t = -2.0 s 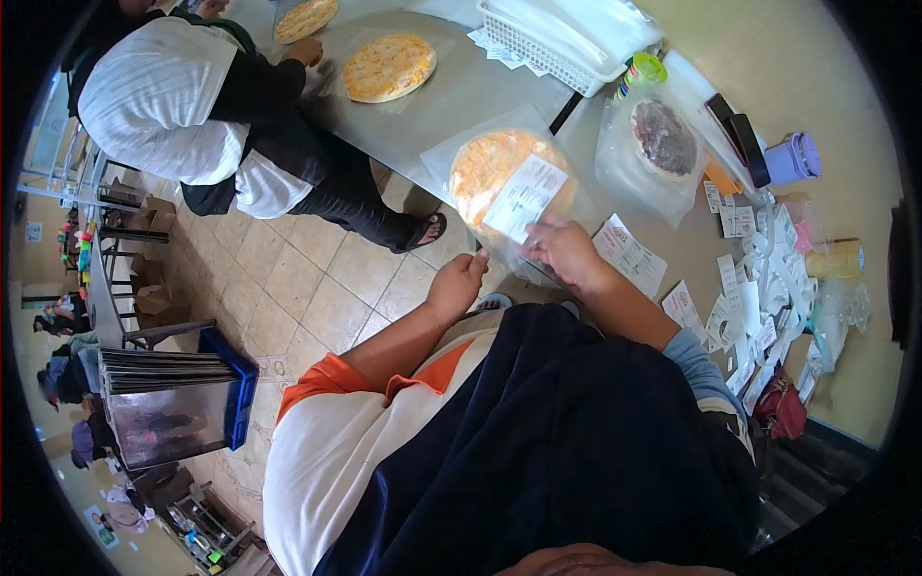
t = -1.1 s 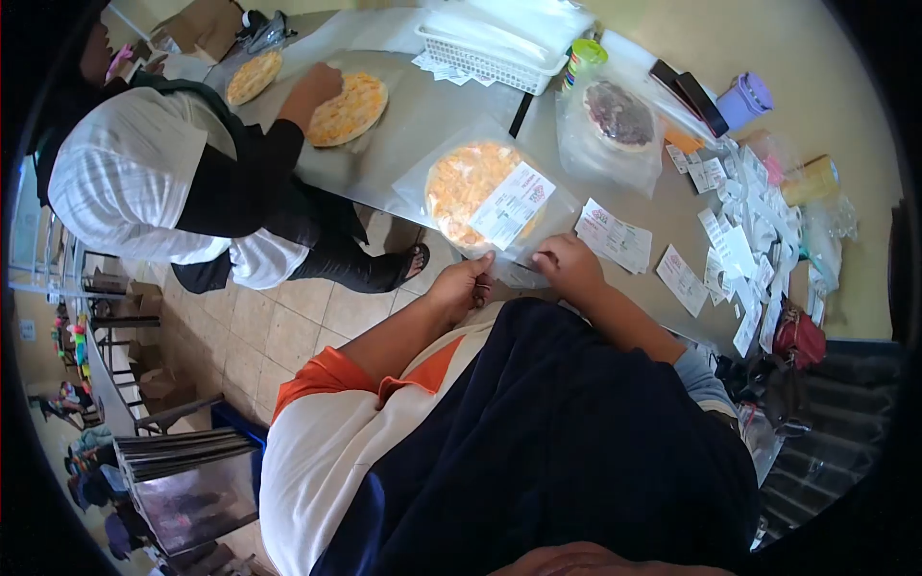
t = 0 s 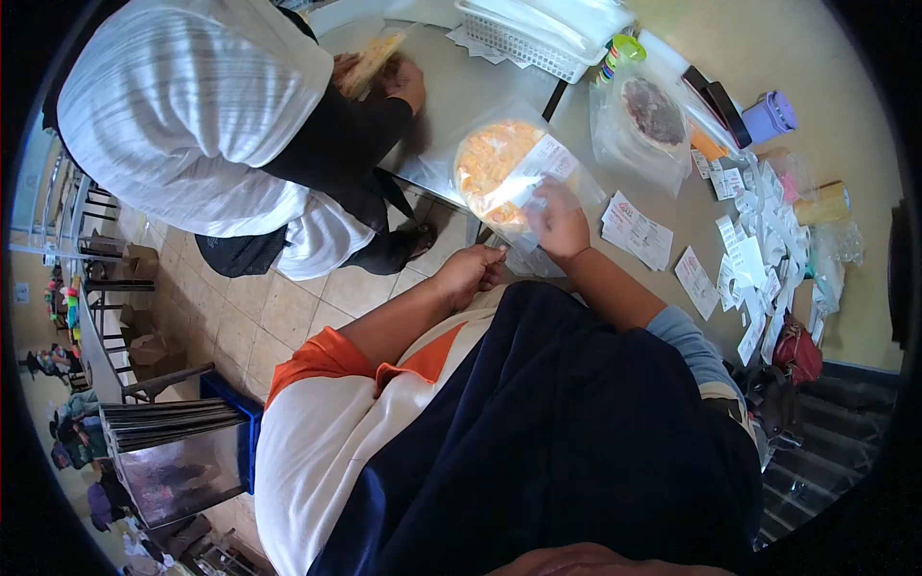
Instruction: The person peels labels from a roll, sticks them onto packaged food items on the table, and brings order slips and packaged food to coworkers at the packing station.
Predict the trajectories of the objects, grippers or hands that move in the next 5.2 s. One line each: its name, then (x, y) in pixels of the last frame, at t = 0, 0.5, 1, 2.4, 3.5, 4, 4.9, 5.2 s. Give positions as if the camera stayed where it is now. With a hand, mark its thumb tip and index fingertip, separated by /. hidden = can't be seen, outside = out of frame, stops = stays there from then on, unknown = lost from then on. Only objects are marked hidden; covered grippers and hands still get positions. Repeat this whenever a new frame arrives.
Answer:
bagged cheese pizza: (510, 176) (509, 174) (512, 174) (713, 263) (656, 550) (656, 550) hidden hidden
white printed label: (533, 176) (558, 169) (528, 164) hidden (652, 552) hidden hidden hidden
small bunch of printed labels: (637, 230) (637, 230) (637, 230) (637, 230) (637, 230) (637, 230) (633, 223) (621, 217)
left hand: (502, 247)/(504, 260) (504, 244)/(505, 258) (501, 238)/(505, 255) (602, 264)/(611, 251) (632, 266)/(644, 244) (635, 261)/(647, 241) (623, 216)/(621, 182) (618, 210)/(619, 190)
right hand: (531, 212)/(540, 190) (559, 202)/(558, 192) (518, 221)/(514, 190) (822, 291)/(801, 289) (598, 481)/(593, 483) (768, 353)/(765, 355) (675, 245)/(682, 239) (639, 240)/(646, 227)

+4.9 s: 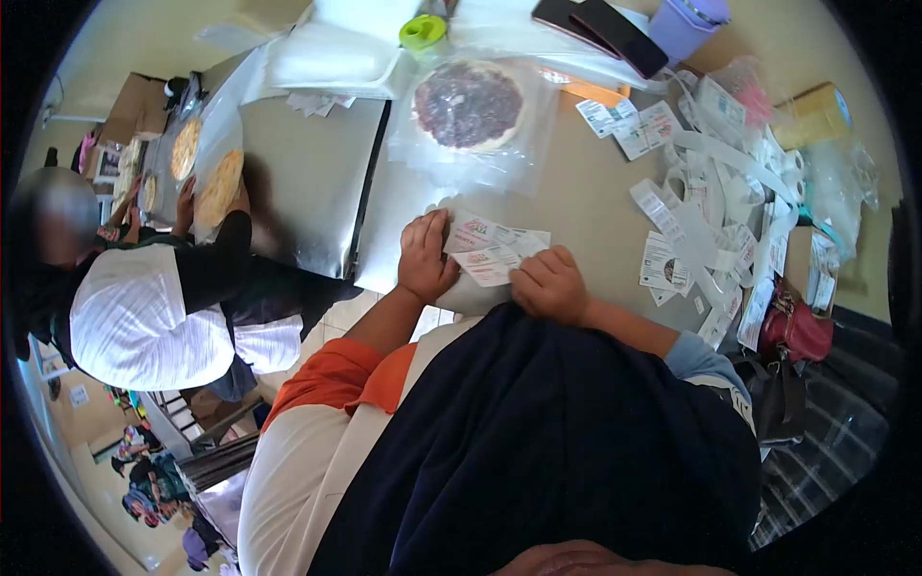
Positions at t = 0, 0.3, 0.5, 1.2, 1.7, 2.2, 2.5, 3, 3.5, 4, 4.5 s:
small bunch of printed labels: (497, 245) (488, 238) (485, 242) (475, 240) (471, 201) (475, 210) (477, 211) (477, 215) (481, 213) (480, 217) (477, 221)
stack of printed Mentai labels: hidden hidden hidden hidden (475, 257) (481, 272) (480, 299) (487, 294) (503, 285) (559, 319) (555, 314)
left hand: (462, 255)/(447, 217) (455, 249)/(448, 228) (448, 250)/(446, 237) (432, 237)/(431, 234) (414, 227)/(418, 229) (413, 232)/(415, 232) (414, 233)/(416, 230) (415, 234)/(416, 231) (419, 234)/(419, 230) stops
right hand: (519, 284)/(524, 277) (480, 283)/(489, 263) (473, 281)/(479, 253) (478, 251)/(487, 217) (490, 295)/(508, 237) (502, 308)/(509, 254) (518, 298)/(502, 278) (524, 299)/(513, 279) (538, 304)/(530, 278) (560, 337)/(539, 305) (559, 327)/(564, 310)

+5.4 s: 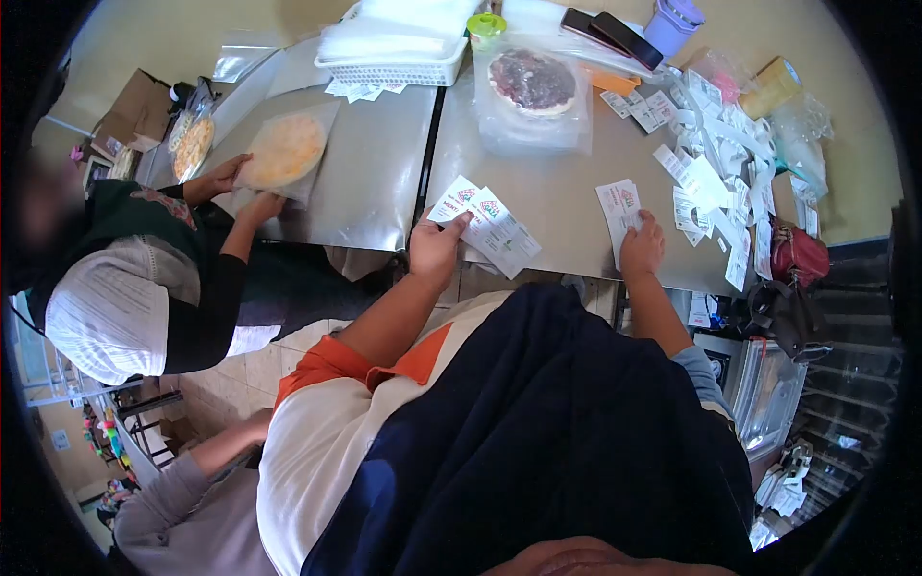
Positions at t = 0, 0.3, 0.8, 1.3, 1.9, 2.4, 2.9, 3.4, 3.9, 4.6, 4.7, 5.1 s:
small bunch of printed labels: (487, 226) (474, 227) (475, 221) (479, 208) (463, 274) (388, 296) (335, 342) (338, 368) (339, 377) (343, 385) stops
stack of printed Mentai labels: (622, 219) (630, 194) (575, 242) (547, 228) (481, 207) (376, 248) (323, 301) (315, 321) (317, 332) (311, 342) stops
white printed label: hidden hidden hidden hidden hidden (432, 215) (379, 238) (363, 220) (355, 175) (358, 177) (355, 172) (350, 159)
left hand: (469, 216)/(463, 208) (456, 214)/(452, 205) (466, 209)/(459, 198) (464, 214)/(473, 211) (484, 238)/(489, 228) (374, 255)/(379, 247) (314, 306)/(314, 295) (310, 327)/(310, 317) (311, 335)/(313, 326) (308, 346)/(308, 335) stops
right hand: (632, 229)/(642, 216) (642, 218)/(647, 205) (596, 245)/(592, 227) (566, 249)/(562, 236) (507, 238)/(510, 231) (448, 224)/(435, 203) (393, 239)/(393, 241) (377, 222)/(377, 220) (361, 232)/(365, 209) (358, 246)/(350, 202) (352, 240)/(348, 197) (346, 220)/(345, 182)

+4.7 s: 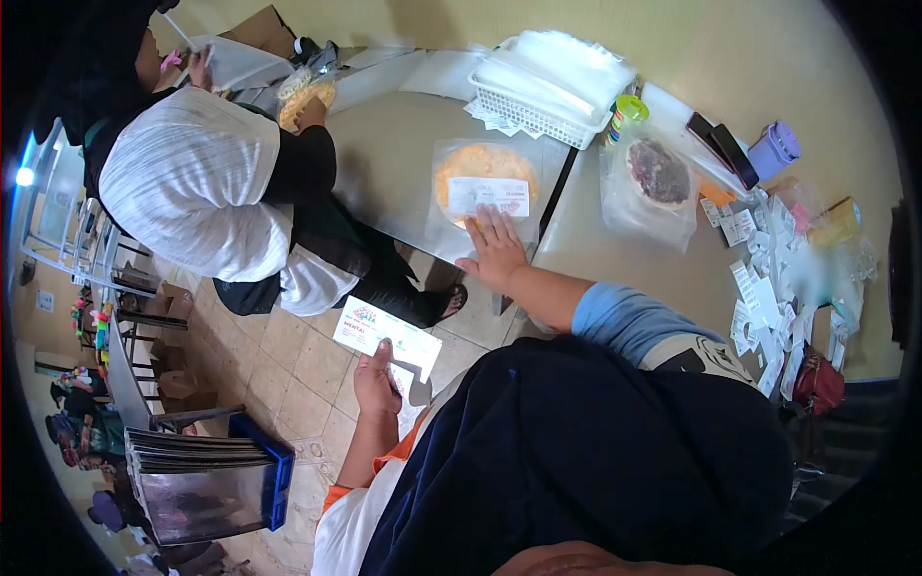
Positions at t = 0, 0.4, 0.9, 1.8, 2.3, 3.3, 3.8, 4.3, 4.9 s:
small bunch of printed labels: (408, 395) (407, 394) (408, 384) (407, 387) (412, 385) (408, 389) (413, 380) (401, 392) (422, 361)
stack of printed Mentai labels: (388, 338) (389, 340) (390, 331) (390, 334) (398, 329) (392, 335) (402, 329) (385, 340) (421, 306)
left hand: (385, 344)/(386, 333) (386, 345)/(387, 334) (386, 334)/(388, 325) (387, 339)/(389, 330) (394, 335)/(396, 326) (389, 340)/(392, 330) (398, 333)/(401, 326) (382, 345)/(384, 335) (415, 311)/(420, 301)
right hand: (460, 258)/(470, 217) (462, 238)/(472, 202) (489, 274)/(490, 244) (470, 267)/(487, 225) (467, 229)/(493, 187) (478, 264)/(485, 226) (465, 231)/(482, 195) (472, 262)/(472, 242) (528, 232)/(529, 243)

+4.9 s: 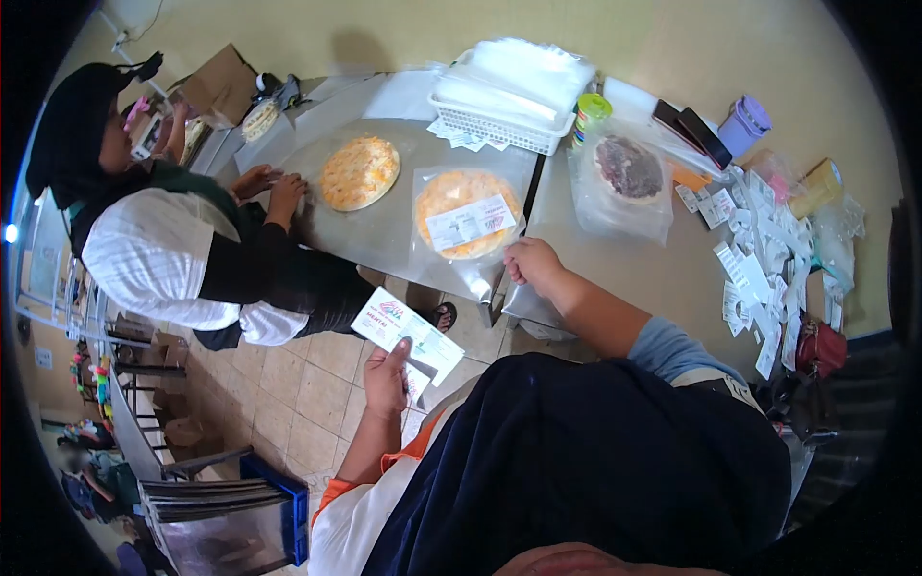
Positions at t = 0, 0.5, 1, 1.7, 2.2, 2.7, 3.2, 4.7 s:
bagged cheese pizza: (465, 215) (551, 245) (821, 478) (737, 575) (717, 567) stops
small bunch of printed labels: (416, 389) (379, 312) (643, 346) (738, 441) (739, 503) (720, 511) (670, 416) outside
stack of printed Mentai labels: (408, 336) (360, 255) (679, 299) (771, 413) (758, 494) (750, 523) (665, 536) outside
white printed label: (470, 222) hidden hidden hidden (727, 567) stops
left hand: (403, 341)/(406, 330) (357, 263)/(359, 238) (687, 308)/(672, 291) (775, 420)/(776, 400) (759, 496)/(762, 486) (742, 505)/(737, 504) (690, 410)/(696, 410) outside
right hand: (505, 247)/(507, 259) (619, 205)/(602, 230) (832, 495)/(821, 498) outside (744, 532)/(747, 516) (755, 525)/(755, 508) (664, 534)/(665, 525) outside

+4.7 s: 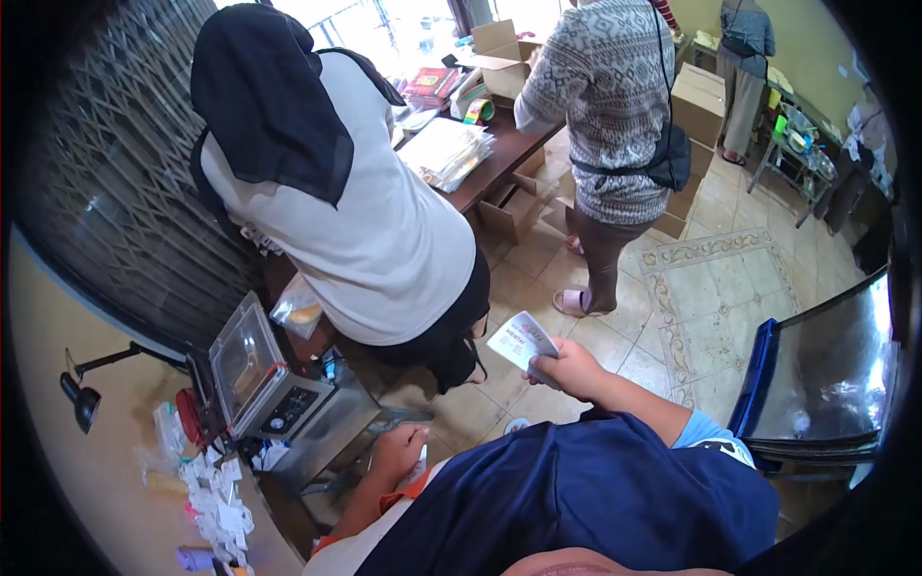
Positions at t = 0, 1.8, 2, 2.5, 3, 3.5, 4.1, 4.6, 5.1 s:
small bunch of printed labels: (418, 464) hidden hidden hidden hidden (449, 369) hidden hidden hidden
stack of printed Mentai labels: (526, 348) (488, 175) (481, 162) (462, 147) (435, 135) (388, 101) (365, 109) (358, 124) hidden
left hand: (427, 432)/(423, 429) (457, 360)/(447, 357) (465, 371)/(454, 374) (496, 405)/(486, 412) (491, 410)/(483, 415) (425, 316)/(416, 321) (265, 161)/(260, 151) (281, 161)/(275, 158) (467, 322)/(472, 336)
right hand: (531, 361)/(526, 360) (485, 180)/(476, 174) (478, 165)/(470, 164) (462, 148)/(462, 143) (436, 134)/(434, 131) (392, 100)/(390, 97) (364, 107)/(362, 106) (362, 118)/(364, 115) (350, 97)/(349, 97)

